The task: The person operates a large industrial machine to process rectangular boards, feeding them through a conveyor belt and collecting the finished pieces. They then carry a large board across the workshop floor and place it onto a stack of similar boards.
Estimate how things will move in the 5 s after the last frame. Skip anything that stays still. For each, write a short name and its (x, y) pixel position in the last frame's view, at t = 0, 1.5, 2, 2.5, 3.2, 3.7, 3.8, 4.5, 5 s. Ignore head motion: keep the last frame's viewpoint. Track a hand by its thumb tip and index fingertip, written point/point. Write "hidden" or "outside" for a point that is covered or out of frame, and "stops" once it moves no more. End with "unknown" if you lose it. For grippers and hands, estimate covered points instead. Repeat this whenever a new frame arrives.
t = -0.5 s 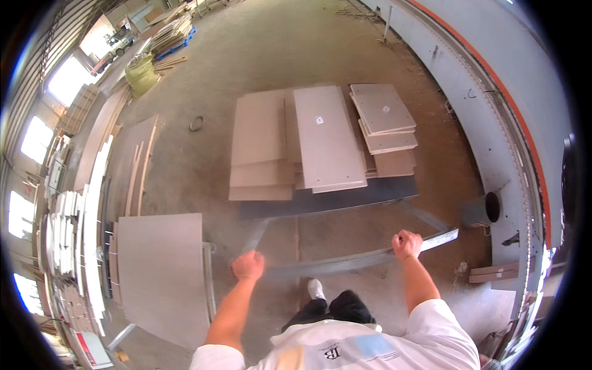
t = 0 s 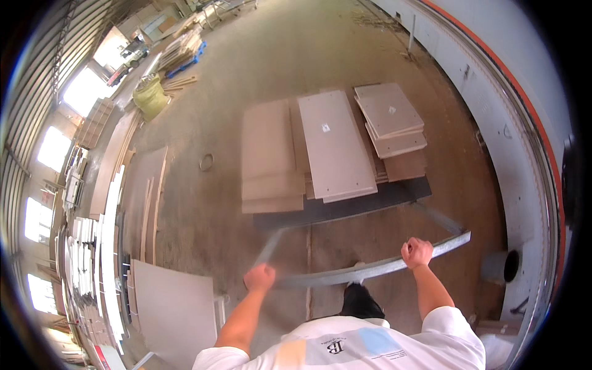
metal platform cart loaded with boards: (337, 190) (296, 43) (286, 32) (283, 17) (283, 7) outside outside outside outside
left hand: (270, 268)/(267, 271) (257, 63)/(256, 67) (252, 42)/(251, 44) (254, 29)/(252, 31) (258, 13)/(257, 14) (257, 7)/(257, 8) (258, 6)/(257, 7) outside outside
right hand: (407, 245)/(411, 249) (328, 49)/(330, 48) (310, 32)/(312, 32) (299, 17)/(301, 17) (293, 2)/(295, 3) outside outside outside outside

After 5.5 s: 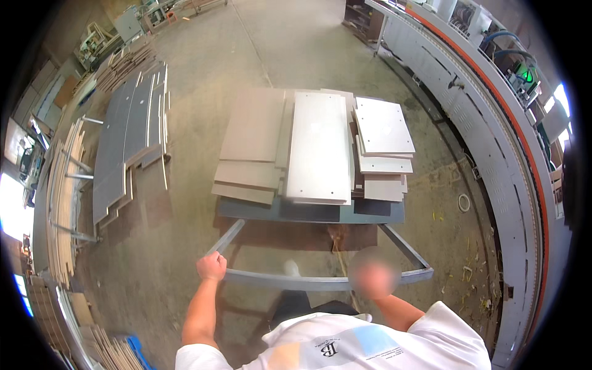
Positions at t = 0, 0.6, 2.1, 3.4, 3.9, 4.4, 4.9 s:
metal platform cart loaded with boards: (313, 190) (305, 100) (316, 22) (331, 56) stops
left hand: (222, 257)/(219, 259) (219, 142)/(216, 147) (284, 29)/(279, 32) (224, 35)/(223, 37) (252, 18)/(251, 21) (278, 6)/(278, 8) (299, 7)/(299, 9)
right hand: (363, 268)/(366, 267) (339, 166)/(342, 166) (335, 41)/(338, 46) (274, 22)/(274, 26) (284, 24)/(282, 25) (289, 20)/(287, 22) (316, 10)/(314, 12)

